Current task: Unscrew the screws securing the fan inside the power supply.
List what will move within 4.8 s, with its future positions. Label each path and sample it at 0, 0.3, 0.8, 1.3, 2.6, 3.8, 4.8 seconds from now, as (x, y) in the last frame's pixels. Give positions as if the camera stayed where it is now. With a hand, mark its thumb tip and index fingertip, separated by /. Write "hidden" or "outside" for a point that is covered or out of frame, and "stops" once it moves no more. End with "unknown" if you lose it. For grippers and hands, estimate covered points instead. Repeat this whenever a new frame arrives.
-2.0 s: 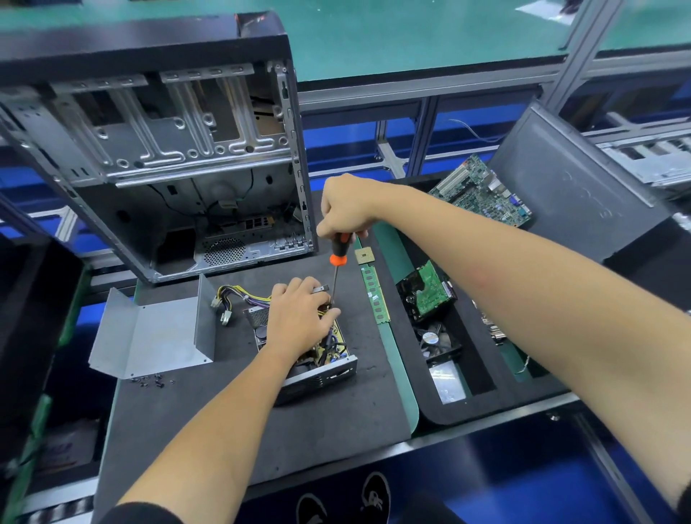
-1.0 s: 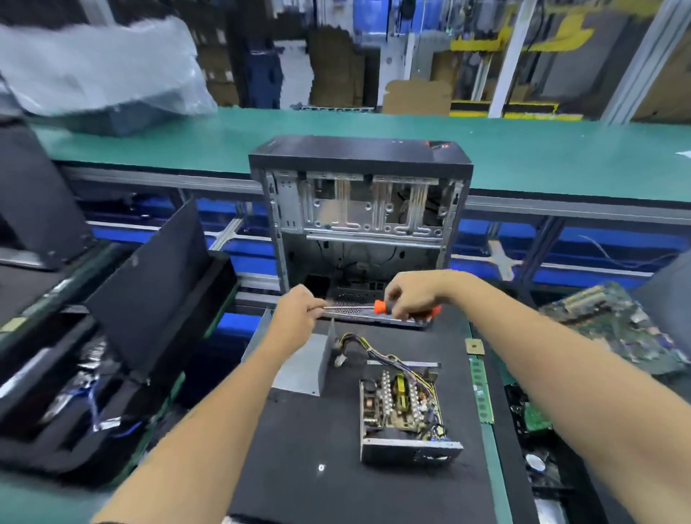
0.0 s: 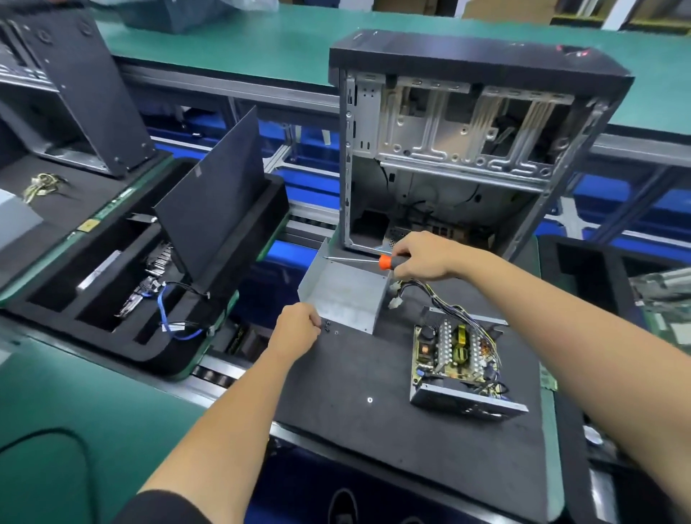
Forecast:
orange and black screwdriver: (385, 261) (392, 263) (409, 277) (444, 300) (432, 348) (431, 349) (427, 368)
left hand: (311, 330)/(318, 328) (314, 332)/(316, 328) (318, 313)/(328, 314) (421, 334)/(419, 331) (414, 374)/(413, 375) (401, 374)/(413, 375) (406, 376)/(409, 379)
right hand: (397, 274)/(411, 267) (404, 275)/(418, 269) (431, 284)/(434, 283) (452, 292)/(451, 288) (432, 335)/(451, 326) (437, 333)/(450, 332) (425, 356)/(437, 349)

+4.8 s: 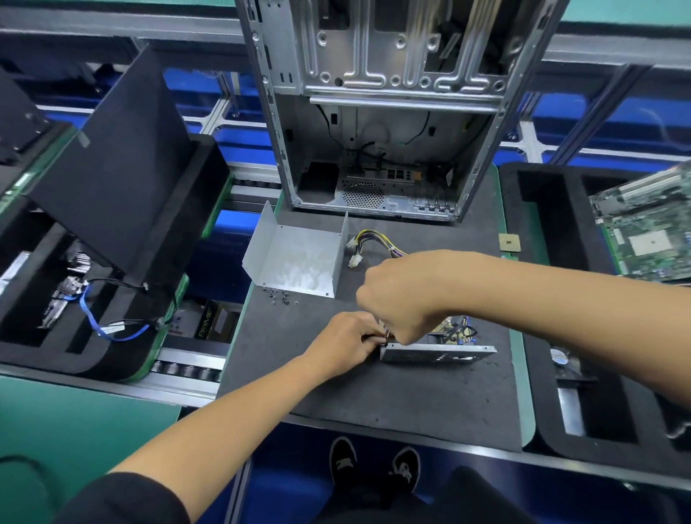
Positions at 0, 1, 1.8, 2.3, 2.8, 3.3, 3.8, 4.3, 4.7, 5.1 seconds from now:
orange and black screwdriver: (387, 332) (393, 317) (390, 316) (391, 317) (385, 320) (390, 315) (392, 318) (397, 316) stops
right hand: (385, 318)/(395, 309) (393, 296)/(380, 294) (388, 308)/(371, 297) (370, 294)/(373, 276) (378, 312)/(375, 308) (404, 295)/(383, 288) (369, 291)/(387, 284) (375, 283)/(395, 279) (414, 297)/(394, 299) (376, 284)/(397, 282)

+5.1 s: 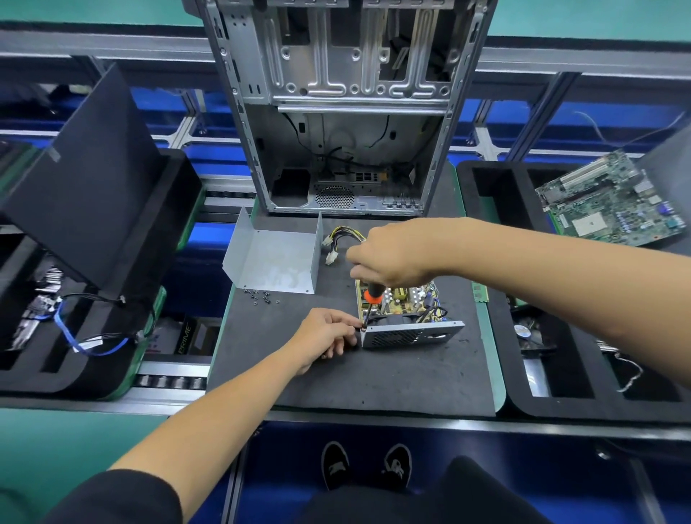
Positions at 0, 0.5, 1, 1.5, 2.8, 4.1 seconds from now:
right hand: (351, 269)/(369, 266) (352, 273)/(372, 267) (357, 287)/(361, 272) (363, 292)/(357, 279) (381, 282)/(361, 288) (372, 282)/(372, 274)

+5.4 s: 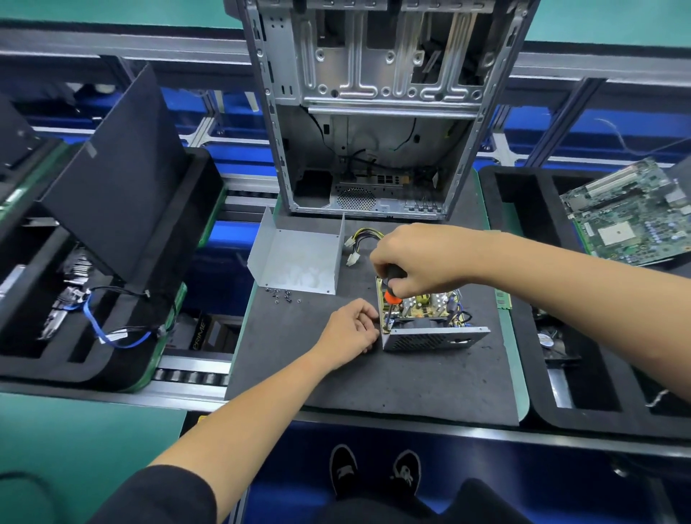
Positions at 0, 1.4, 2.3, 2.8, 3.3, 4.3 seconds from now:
orange and black screwdriver: (392, 297) (360, 274) (379, 258) (479, 236) (515, 274) (498, 290)
left hand: (370, 331)/(374, 321) (286, 292)/(290, 285) (294, 288)/(291, 298) (440, 281)/(437, 287) (472, 317)/(486, 306) (461, 310)/(453, 318)
right hand: (394, 283)/(396, 277) (360, 272)/(365, 255) (377, 257)/(381, 244) (482, 229)/(492, 220) (514, 263)/(518, 263) (494, 276)/(499, 276)

